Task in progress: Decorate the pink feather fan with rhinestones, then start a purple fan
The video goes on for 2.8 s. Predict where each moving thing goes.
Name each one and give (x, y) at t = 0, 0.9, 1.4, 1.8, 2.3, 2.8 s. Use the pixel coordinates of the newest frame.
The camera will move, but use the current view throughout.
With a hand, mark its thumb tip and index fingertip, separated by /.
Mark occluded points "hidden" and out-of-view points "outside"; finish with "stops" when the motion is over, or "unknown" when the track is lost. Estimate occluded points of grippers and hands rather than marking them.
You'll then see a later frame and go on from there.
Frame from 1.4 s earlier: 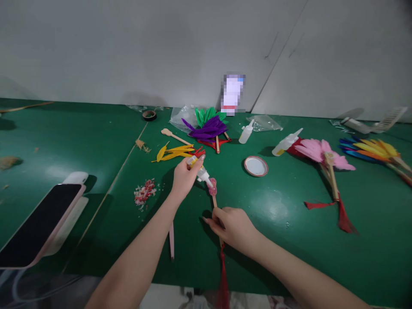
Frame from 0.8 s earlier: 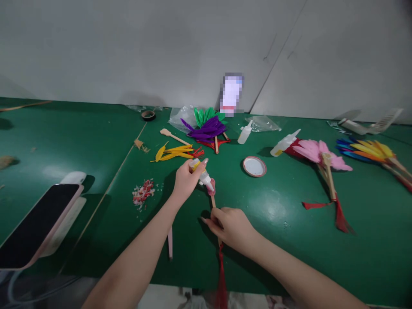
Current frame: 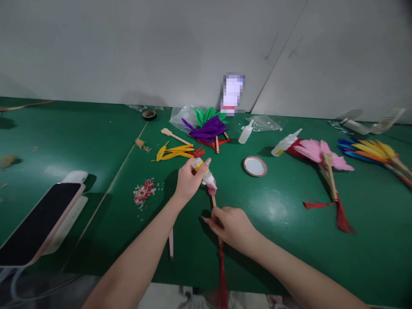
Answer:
white glue bottle with yellow label: (203, 172) (199, 168) (201, 170) (202, 170) (196, 168) (198, 167)

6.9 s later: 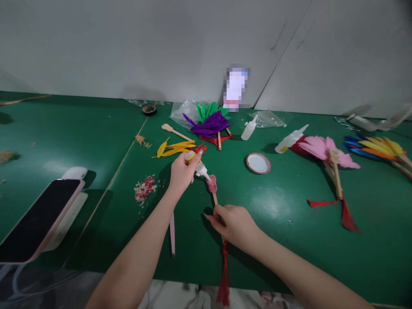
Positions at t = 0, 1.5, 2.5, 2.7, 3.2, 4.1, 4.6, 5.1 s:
left hand: (202, 154)/(197, 164) (196, 151)/(191, 160) (212, 168)/(201, 169) (208, 165)/(198, 167) stops

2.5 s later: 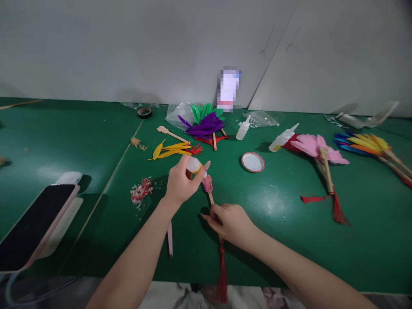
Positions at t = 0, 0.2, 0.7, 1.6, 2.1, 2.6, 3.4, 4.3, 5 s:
white glue bottle with yellow label: (197, 168) (193, 167) (196, 166) (193, 166) (196, 167) (196, 166) (196, 165) (199, 172) (185, 161)
left hand: (207, 169)/(196, 170) (203, 165)/(194, 168) (205, 165)/(196, 167) (204, 163)/(194, 168) (205, 164)/(194, 168) (205, 164)/(193, 169) (207, 164)/(193, 169) (208, 166)/(195, 173) (188, 151)/(183, 161)

